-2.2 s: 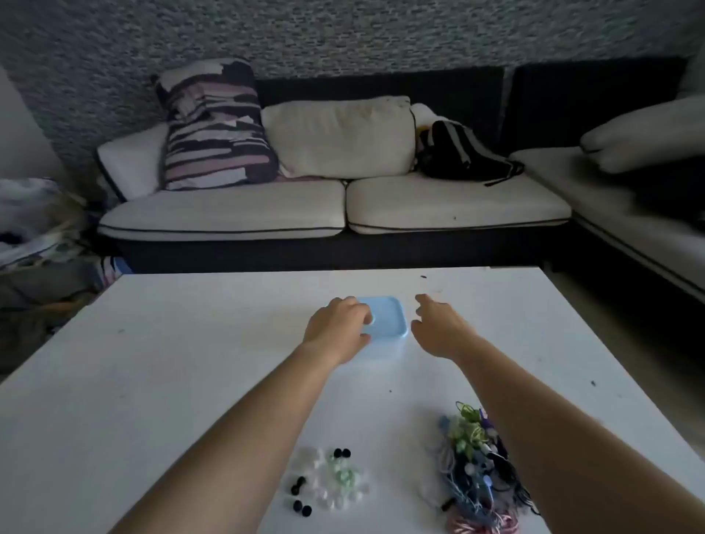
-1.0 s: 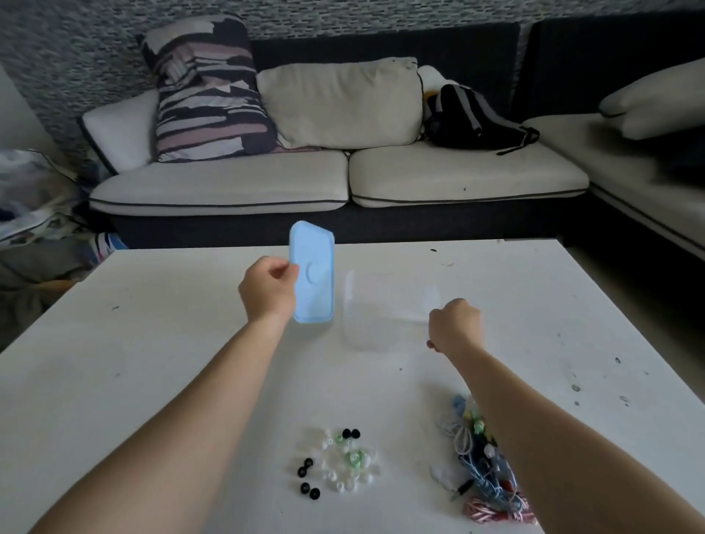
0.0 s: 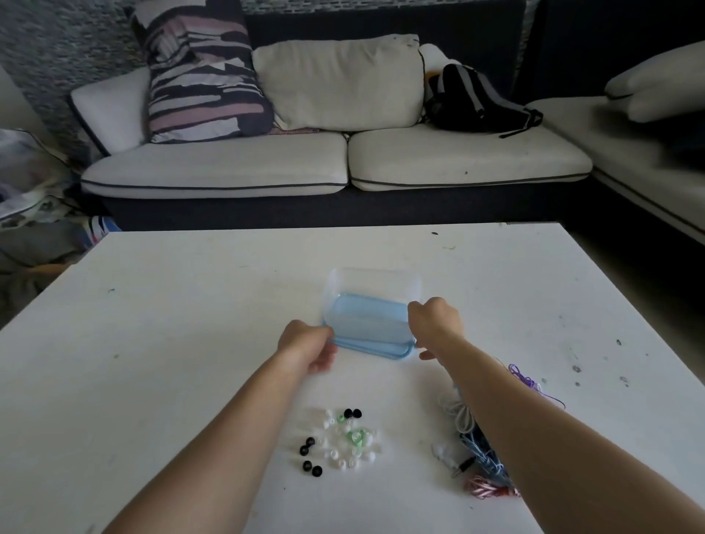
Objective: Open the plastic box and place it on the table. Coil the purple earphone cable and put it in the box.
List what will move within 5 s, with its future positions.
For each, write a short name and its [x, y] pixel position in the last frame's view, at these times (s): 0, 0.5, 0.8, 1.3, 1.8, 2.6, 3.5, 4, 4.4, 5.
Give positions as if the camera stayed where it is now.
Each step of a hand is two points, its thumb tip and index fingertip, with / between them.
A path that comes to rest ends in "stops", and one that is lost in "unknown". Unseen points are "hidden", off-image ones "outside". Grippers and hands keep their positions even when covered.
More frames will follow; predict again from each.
purple earphones: [527, 382] [527, 382] [527, 382] [549, 396] [490, 349] [394, 435] [447, 462] [431, 449] [426, 443] [433, 442]
left hand: [331, 335]/[332, 344] [330, 321]/[328, 319] [453, 377]/[456, 372] [511, 402]/[490, 374] [465, 362]/[463, 340] [397, 383]/[399, 404] [354, 434]/[360, 436] [377, 409]/[372, 398] [387, 410]/[381, 385] [384, 407]/[384, 391]
right hand: [419, 313]/[415, 324] [441, 306]/[445, 325] [523, 348]/[516, 351] [525, 373]/[526, 375] [492, 340]/[482, 348] [402, 383]/[395, 410] [404, 405]/[400, 416] [395, 402]/[392, 399] [396, 392]/[394, 389] [398, 392]/[395, 390]

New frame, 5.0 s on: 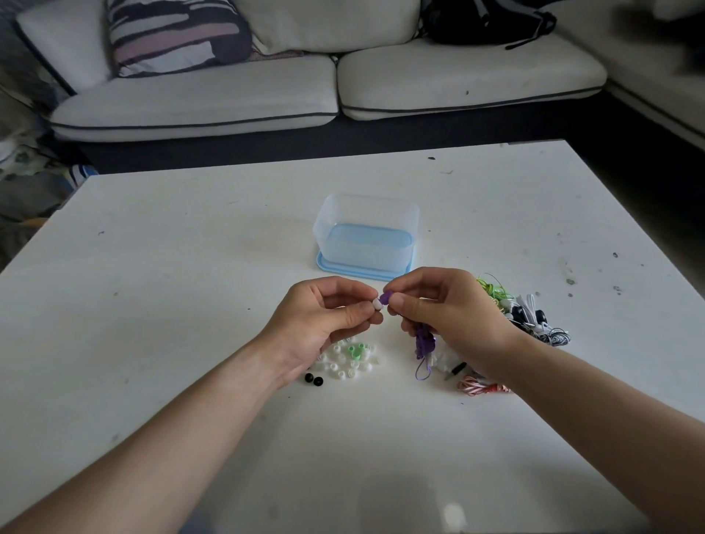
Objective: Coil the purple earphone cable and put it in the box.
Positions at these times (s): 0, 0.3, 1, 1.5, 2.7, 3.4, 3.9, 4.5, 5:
left hand: [376, 311]/[376, 298] [378, 310]/[382, 298] [380, 311]/[384, 300] [383, 312]/[385, 300] [381, 305]/[384, 293] [389, 306]/[389, 297] [393, 308]/[392, 298] [390, 308]/[389, 300] [384, 299]/[390, 299]

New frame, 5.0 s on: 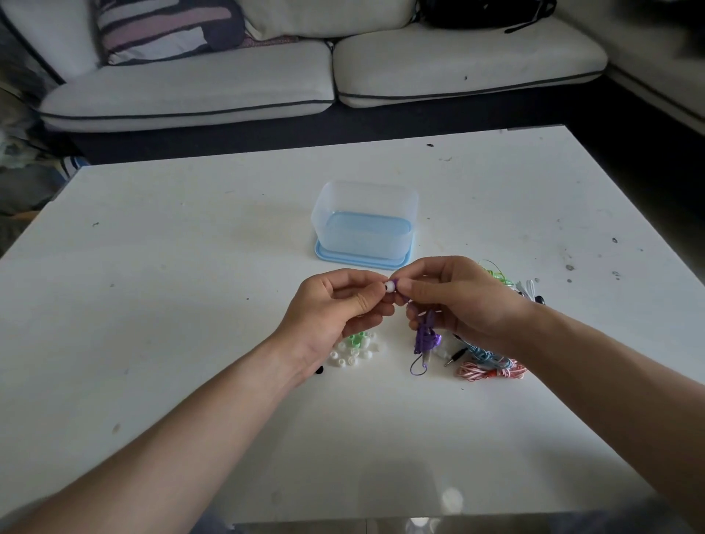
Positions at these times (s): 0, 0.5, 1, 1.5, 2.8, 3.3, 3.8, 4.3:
purple earphones: [425, 336] [423, 311] [414, 317] [388, 324] [430, 329] [410, 316] [396, 313] [396, 316]
white silicone ear tip: [390, 286] [405, 248] hidden hidden hidden hidden hidden hidden
left hand: [385, 285]/[390, 285] [408, 326]/[425, 314] [386, 311]/[390, 291] [384, 321]/[379, 306] [378, 334]/[382, 338] [382, 292]/[382, 275] [373, 282]/[378, 271] [376, 284]/[383, 273]
right hand: [396, 288]/[390, 291] [414, 253]/[399, 251] [408, 276]/[417, 269] [421, 299]/[405, 290] [407, 286]/[397, 295] [398, 277]/[396, 278] [394, 283]/[393, 282] [396, 281]/[397, 285]

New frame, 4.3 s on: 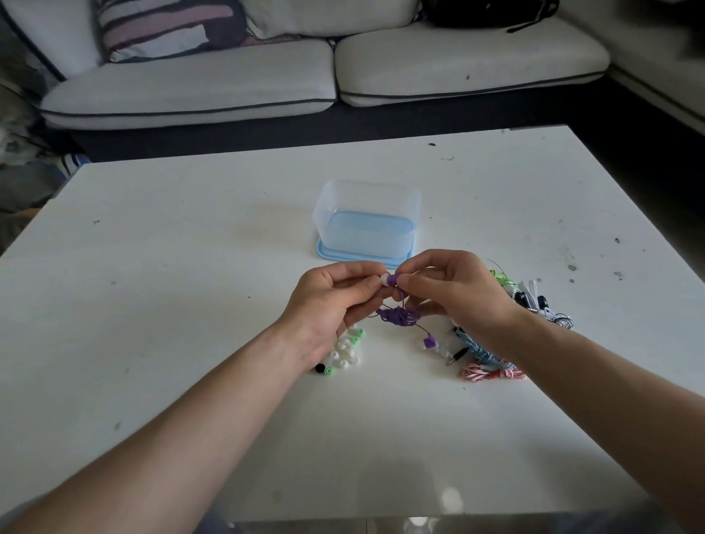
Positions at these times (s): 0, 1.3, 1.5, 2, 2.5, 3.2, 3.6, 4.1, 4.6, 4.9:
white silicone ear tip: [384, 280] [389, 289] [389, 291] [388, 290] [391, 288] [389, 288] [390, 286] [392, 286] [394, 282] [400, 266]
left hand: [378, 283]/[385, 272] [386, 295]/[388, 281] [386, 294]/[386, 282] [387, 294]/[387, 282] [387, 293]/[388, 281] [387, 292]/[387, 281] [387, 292]/[388, 279] [394, 288]/[391, 276] [388, 283]/[393, 276] [371, 267]/[388, 280]
right hand: [398, 280]/[399, 284] [402, 288]/[396, 289] [399, 290]/[396, 292] [400, 290]/[395, 291] [402, 287]/[396, 287] [398, 287]/[396, 286] [400, 286]/[396, 286] [400, 288]/[395, 287] [404, 282]/[400, 282] [410, 273]/[410, 266]

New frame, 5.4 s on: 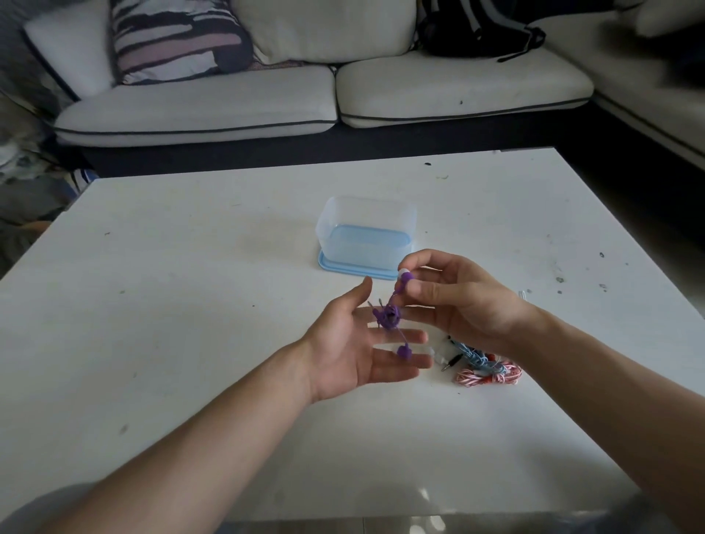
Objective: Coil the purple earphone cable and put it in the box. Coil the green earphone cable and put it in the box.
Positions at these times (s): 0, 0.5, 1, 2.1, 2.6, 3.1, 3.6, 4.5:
purple earphones: [389, 316] [370, 249] [371, 241] [377, 238] stops
yellow-green earphones: hidden [469, 307] [469, 307] [474, 298] [464, 257] [432, 264] [411, 296] [421, 301]
left hand: [379, 281]/[414, 318] [357, 234]/[362, 237] [361, 222]/[369, 200] [459, 301]/[469, 295] [441, 284]/[459, 268] [398, 291]/[406, 281] [377, 289]/[375, 287] [356, 335]/[362, 337]
right hand: [402, 292]/[399, 275] [399, 250]/[408, 235] [395, 226]/[389, 208] [478, 299]/[476, 290] [471, 242]/[464, 246] [438, 247]/[430, 254] [391, 274]/[397, 278] [396, 281]/[396, 286]

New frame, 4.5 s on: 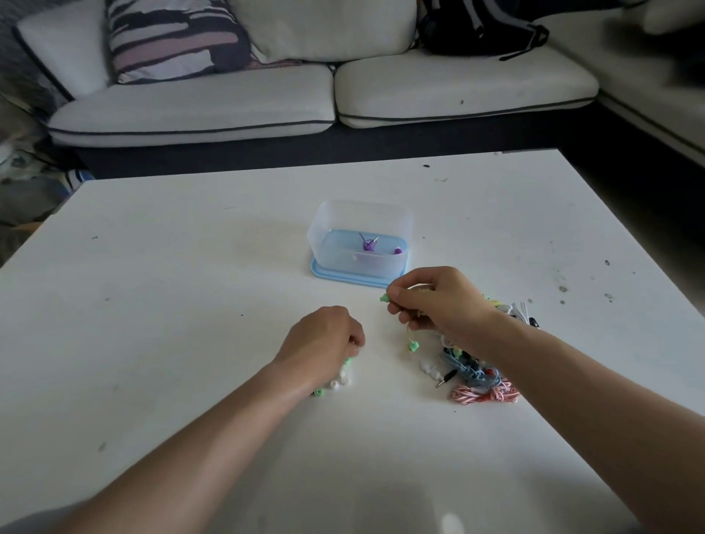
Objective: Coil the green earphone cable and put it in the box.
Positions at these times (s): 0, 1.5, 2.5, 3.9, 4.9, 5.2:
yellow-green earphones: [415, 314] [405, 301] [415, 293] [411, 306] [407, 310] [399, 317]
green silicone ear tip: hidden [363, 282] [369, 293] [376, 289] [394, 293] [394, 292]
left hand: [348, 348]/[354, 349] [353, 290]/[362, 275] [365, 301]/[369, 285] [373, 295]/[373, 283] [380, 298]/[378, 287] [379, 303]/[370, 291]
right hand: [389, 292]/[389, 298] [379, 283]/[377, 284] [380, 292]/[382, 293] [383, 288]/[385, 292] [398, 295]/[381, 292] [373, 295]/[374, 298]

